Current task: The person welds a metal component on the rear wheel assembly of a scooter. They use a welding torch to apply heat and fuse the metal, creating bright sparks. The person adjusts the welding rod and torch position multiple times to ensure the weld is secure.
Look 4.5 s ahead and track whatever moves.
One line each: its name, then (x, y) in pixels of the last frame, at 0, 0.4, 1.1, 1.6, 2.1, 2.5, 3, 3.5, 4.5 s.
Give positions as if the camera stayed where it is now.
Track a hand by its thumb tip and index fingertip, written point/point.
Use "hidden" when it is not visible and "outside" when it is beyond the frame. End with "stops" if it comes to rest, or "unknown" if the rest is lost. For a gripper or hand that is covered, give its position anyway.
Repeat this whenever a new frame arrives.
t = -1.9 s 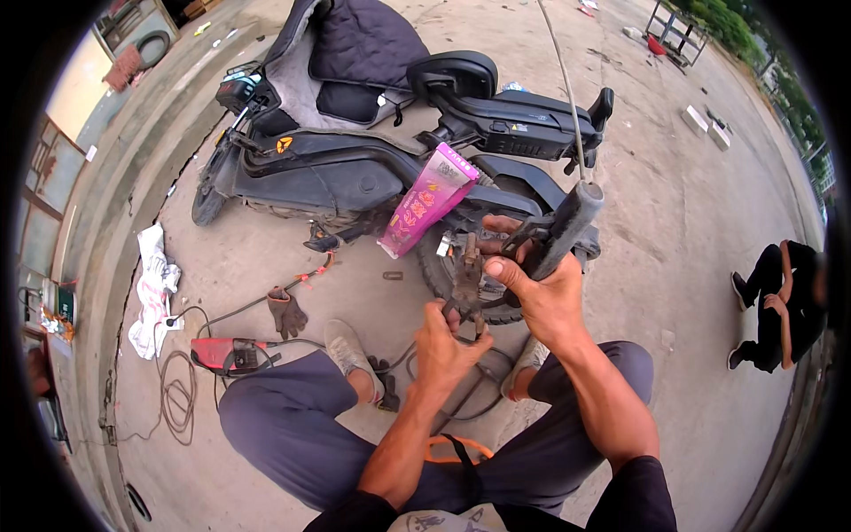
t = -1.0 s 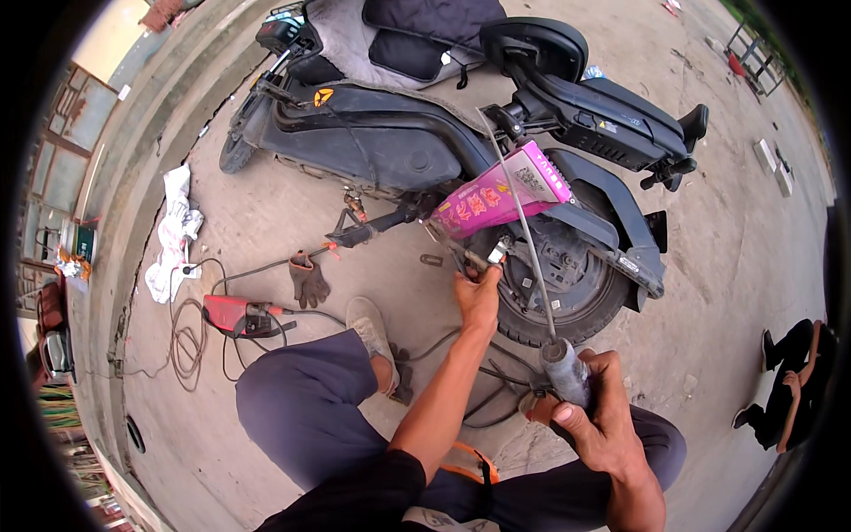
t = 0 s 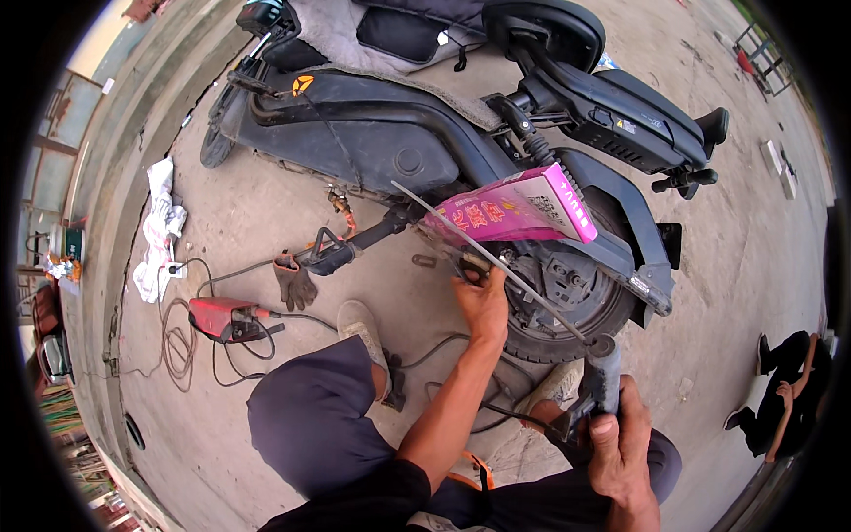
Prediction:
welding electrode holder with rod: (597, 386) (620, 361) (625, 348) (632, 336) (631, 334) (630, 324) (633, 325) (626, 331) (606, 281)
left hand: (498, 263)/(479, 270) (503, 262)/(480, 271) (512, 263)/(489, 275) (511, 267)/(489, 279) (514, 267)/(491, 280) (511, 265)/(491, 275) (511, 260)/(490, 274) (516, 257)/(494, 270) (518, 256)/(498, 272)
right hand: (602, 416)/(593, 403) (626, 383)/(610, 371) (614, 382)/(621, 346) (623, 378)/(630, 340) (624, 378)/(628, 339) (633, 353)/(627, 327) (627, 354)/(637, 326) (632, 377)/(639, 334) (622, 315)/(639, 272)

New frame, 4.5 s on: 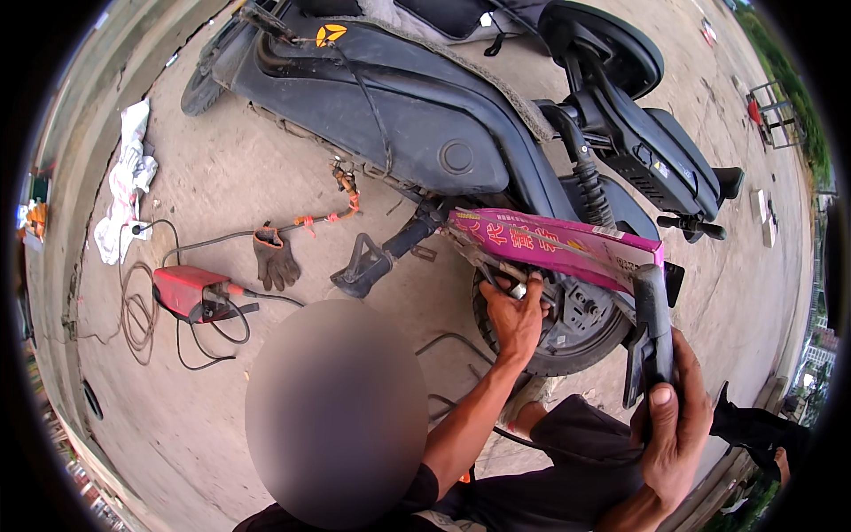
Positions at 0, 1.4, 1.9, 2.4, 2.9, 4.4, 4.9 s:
welding electrode holder with rod: (650, 339) (653, 342) (646, 340) (643, 332) (640, 330) (632, 333) (637, 328)
right hand: (667, 378)/(672, 333) (669, 382)/(673, 338) (664, 380)/(669, 337) (657, 375)/(664, 331) (654, 373)/(658, 331) (647, 375)/(654, 328) (647, 373)/(654, 324)

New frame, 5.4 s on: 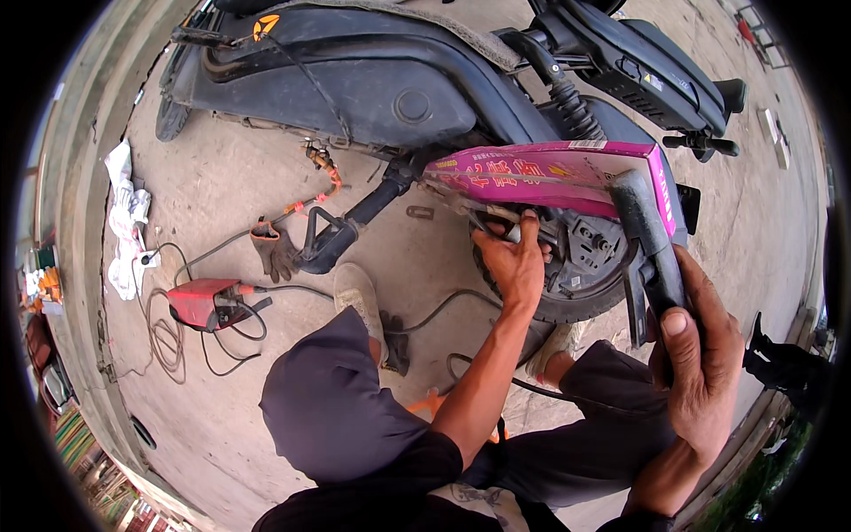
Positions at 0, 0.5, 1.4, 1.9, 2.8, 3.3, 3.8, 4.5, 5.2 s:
welding electrode holder with rod: (652, 250) (671, 221) (667, 219) (664, 252) (655, 273) (656, 271) (653, 261) (651, 258) (659, 259)
right hand: (676, 302)/(672, 248) (701, 266)/(691, 219) (699, 261)/(687, 219) (684, 293)/(677, 250) (669, 321)/(673, 266) (672, 318)/(671, 264) (672, 309)/(671, 255) (671, 307)/(670, 253) (677, 308)/(678, 257)

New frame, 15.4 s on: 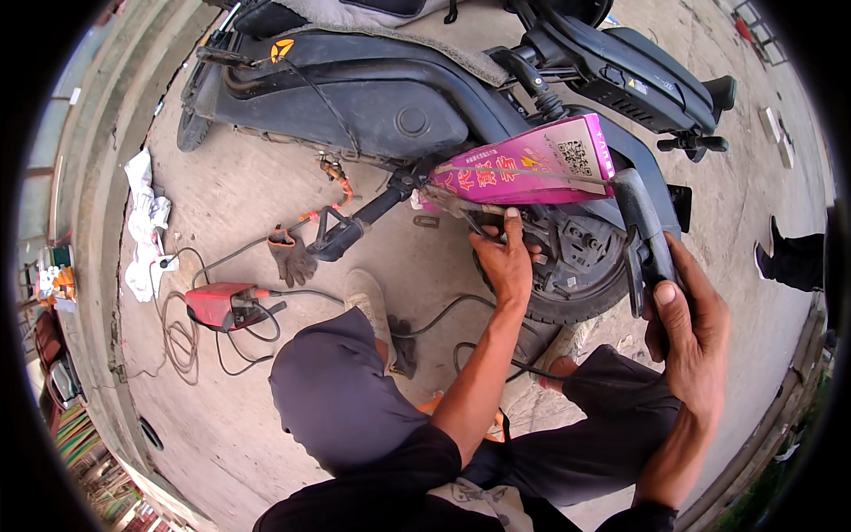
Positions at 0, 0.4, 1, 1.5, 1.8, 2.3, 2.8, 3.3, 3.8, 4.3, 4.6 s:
welding electrode holder with rod: (645, 237) (654, 237) (697, 276) (791, 384) (733, 335) (624, 326) hidden hidden hidden hidden hidden
metal locking pliers: (469, 214) (468, 217) (452, 269) (442, 295) (439, 291) (410, 321) (517, 416) (500, 363) (480, 207) (472, 197) (469, 191)
left hand: (511, 209)/(498, 228) (477, 222)/(487, 229) (457, 276)/(461, 282) (446, 303)/(450, 302) (444, 294)/(446, 296) (411, 333)/(413, 328) (492, 444)/(486, 437) (474, 408)/(443, 399) (467, 422)/(457, 426) (472, 430)/(462, 434) (466, 431)/(456, 435)
right hand: (667, 278)/(659, 238) (677, 286)/(665, 241) (707, 329)/(682, 284) (790, 390)/(795, 349) (742, 326)/(736, 321) (621, 316)/(624, 316) (716, 382)/(703, 357) (491, 411)/(461, 391) (493, 235)/(493, 209) (497, 225)/(486, 202) (497, 224)/(486, 202)

